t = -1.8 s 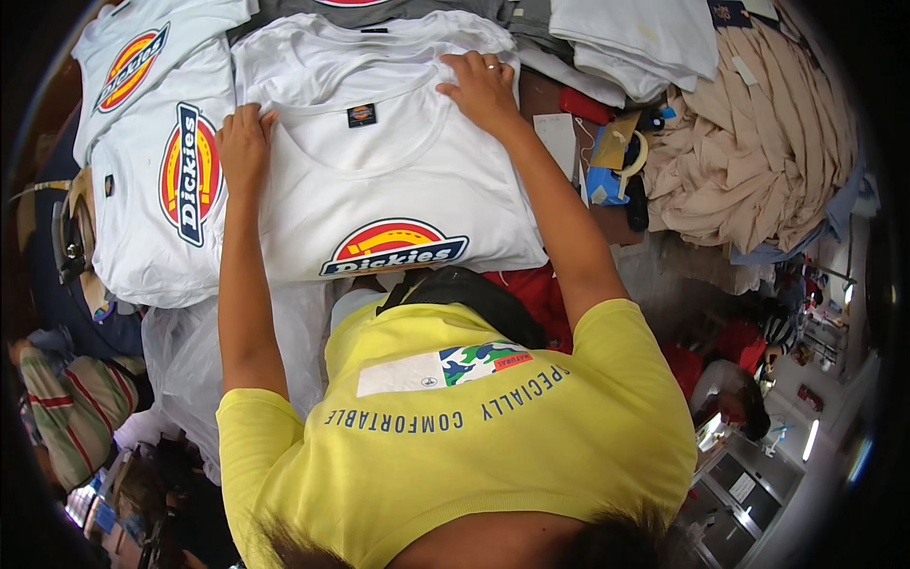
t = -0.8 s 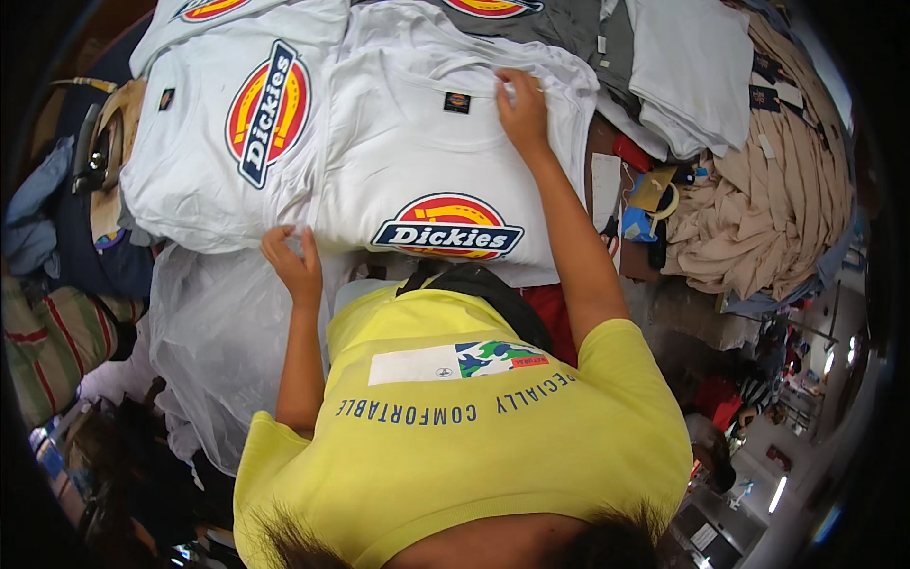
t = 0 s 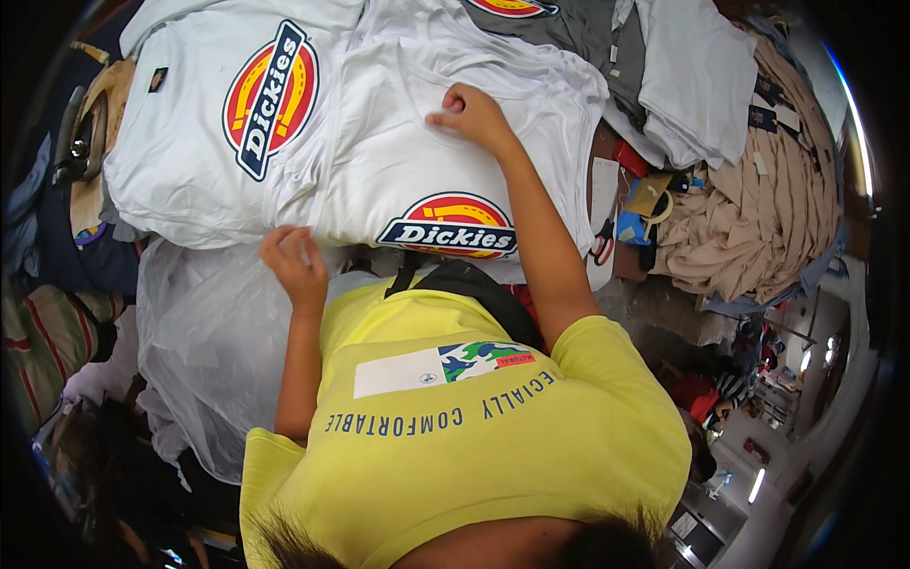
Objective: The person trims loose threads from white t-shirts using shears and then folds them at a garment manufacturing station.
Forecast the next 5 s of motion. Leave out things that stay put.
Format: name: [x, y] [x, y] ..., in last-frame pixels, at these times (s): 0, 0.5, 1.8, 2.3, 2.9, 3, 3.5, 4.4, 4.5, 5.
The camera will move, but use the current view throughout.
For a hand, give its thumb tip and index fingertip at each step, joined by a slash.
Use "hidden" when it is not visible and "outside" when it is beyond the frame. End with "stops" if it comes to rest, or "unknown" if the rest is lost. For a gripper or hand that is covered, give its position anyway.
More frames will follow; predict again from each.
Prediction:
left hand: [309, 238]/[306, 227] [431, 157]/[415, 113] [425, 136]/[427, 121] [429, 158]/[438, 121] [427, 158]/[438, 120] [430, 158]/[440, 118] [430, 162]/[438, 147] [422, 180]/[430, 179] [424, 179]/[433, 173] [435, 162]/[438, 172]
right hand: [435, 121]/[450, 112] [438, 138]/[444, 125] [453, 145]/[462, 134] [455, 150]/[468, 141] [456, 154]/[466, 144] [455, 156]/[464, 145] [453, 169]/[456, 160] [452, 190]/[456, 188] [452, 188]/[456, 186] [459, 171]/[469, 160]

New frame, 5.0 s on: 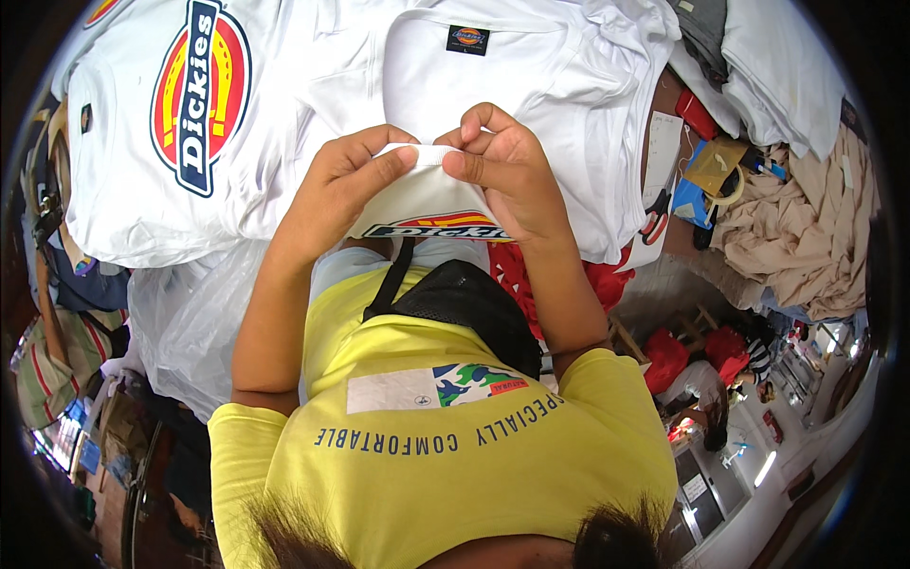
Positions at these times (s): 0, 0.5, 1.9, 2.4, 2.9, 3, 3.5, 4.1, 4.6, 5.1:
white Dickies tank top: [434, 178] [441, 188] [441, 200] [442, 203] [442, 204] [442, 204] [443, 206] [442, 204] [442, 198] [444, 196]
left hand: [411, 151]/[422, 159] [425, 182]/[417, 172] [419, 194]/[416, 178] [420, 195]/[416, 181] [421, 193]/[418, 182] [420, 189]/[419, 180] [425, 192]/[421, 182] [422, 190]/[421, 182] [423, 166]/[427, 168] [430, 178]/[426, 166]
right hand: [450, 160]/[468, 137] [445, 173]/[478, 148] [448, 186]/[475, 163] [447, 187]/[476, 169] [448, 192]/[479, 170] [447, 191]/[478, 169] [449, 190]/[478, 170] [447, 189]/[480, 172] [459, 169]/[478, 152] [455, 171]/[479, 153]

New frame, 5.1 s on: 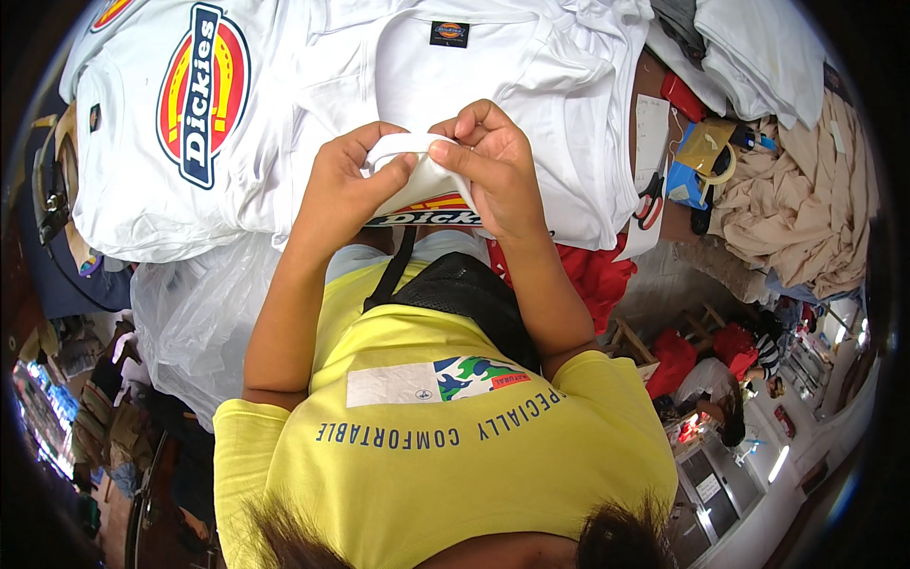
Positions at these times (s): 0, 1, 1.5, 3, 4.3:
white Dickies tank top: [429, 174] [426, 178] [427, 180] [427, 184] [423, 192]
left hand: [415, 156]/[413, 149] [410, 166]/[409, 154] [414, 159]/[415, 159] [407, 173]/[406, 162] [392, 161]/[402, 166]
right hand: [438, 147]/[461, 131] [436, 159]/[463, 142] [443, 159]/[466, 142] [439, 165]/[466, 145] [457, 169]/[477, 155]

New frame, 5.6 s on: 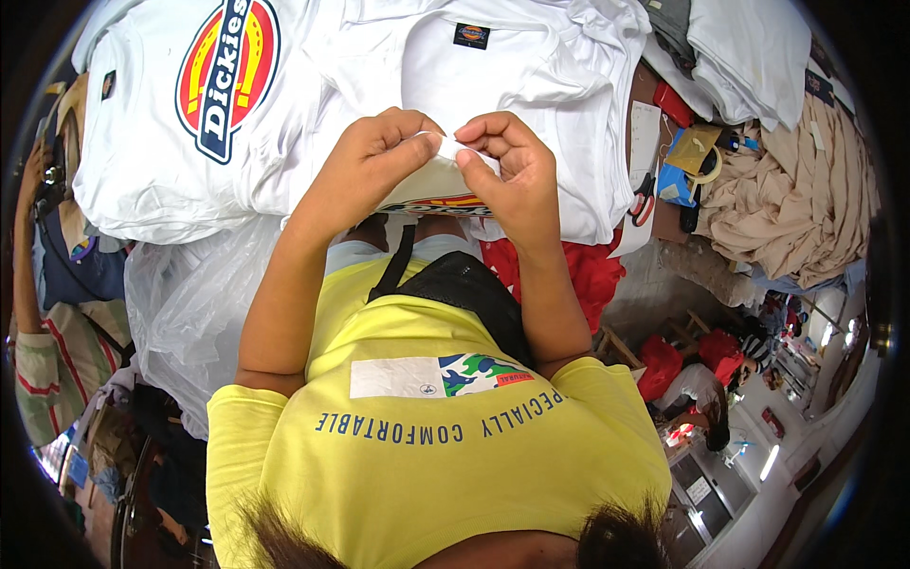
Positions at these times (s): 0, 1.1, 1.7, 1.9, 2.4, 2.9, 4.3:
left hand: [434, 140]/[434, 154] [430, 132]/[433, 144] [431, 133]/[427, 138] [430, 135]/[428, 135] [424, 178]/[423, 169] stops
right hand: [459, 155]/[462, 134] [463, 149]/[477, 131] [459, 155]/[477, 134] [462, 153]/[478, 135] [462, 161]/[477, 152] [451, 180]/[459, 172] [456, 164]/[480, 141]

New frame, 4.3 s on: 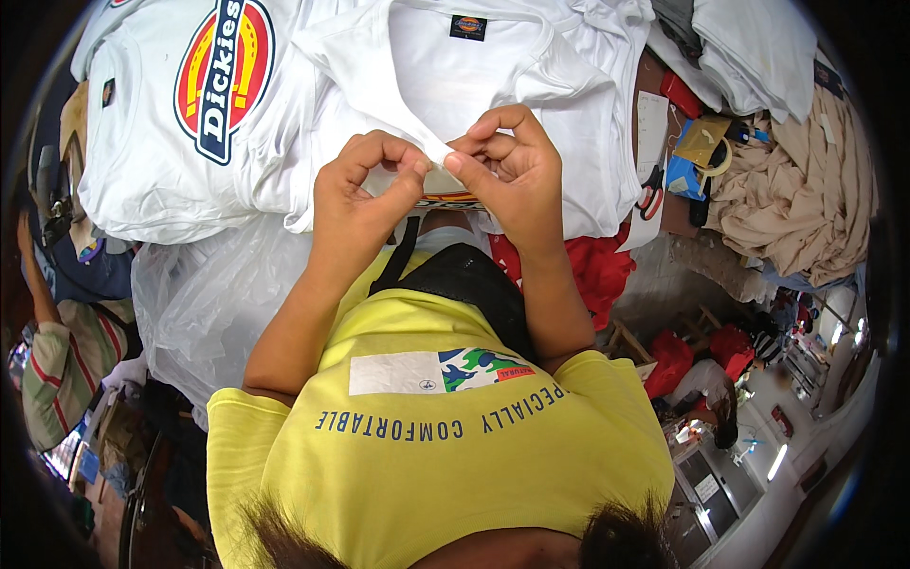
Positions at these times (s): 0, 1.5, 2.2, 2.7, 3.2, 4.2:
white Dickies tank top: [438, 168] [445, 165] [462, 125] [460, 119] stops
left hand: [417, 169]/[416, 171] [427, 142]/[422, 135] [333, 2]/outside [330, 6]/outside [410, 110]/[408, 71] [417, 110]/[388, 55]
right hand: [451, 159]/[475, 134] [457, 141]/[472, 115] [587, 79]/[594, 65] [671, 142]/[685, 142] [700, 193]/[688, 186] [682, 183]/[681, 181]

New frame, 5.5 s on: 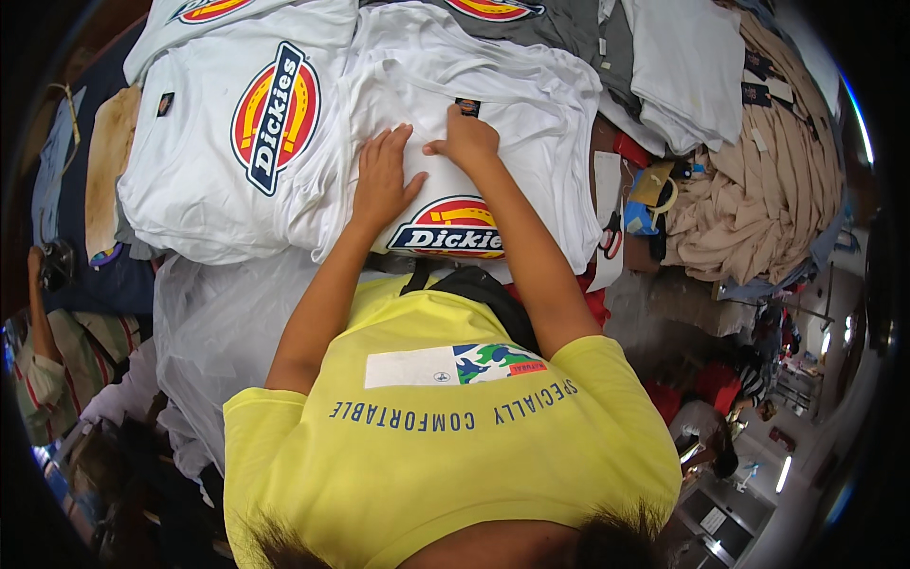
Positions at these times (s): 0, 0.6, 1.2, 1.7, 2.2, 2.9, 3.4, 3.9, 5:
white Dickies tank top: [452, 182] [433, 171] [431, 182] [435, 188] [439, 178] [440, 183] [454, 172] [449, 201] [449, 198]
left hand: [422, 172]/[409, 128] [335, 261]/[319, 250] [412, 309]/[420, 295] [425, 322]/[432, 308] [406, 314]/[411, 306] [353, 164]/[332, 146] [304, 166]/[303, 139] [319, 255]/[327, 245] [329, 242]/[320, 217]
right hand: [428, 153]/[453, 122] [390, 32]/[369, 60] [535, 73]/[504, 73] [539, 72]/[511, 68] [537, 75]/[511, 75] [603, 118]/[598, 118] [600, 182]/[606, 157] [568, 246]/[567, 229] [568, 238]/[573, 227]

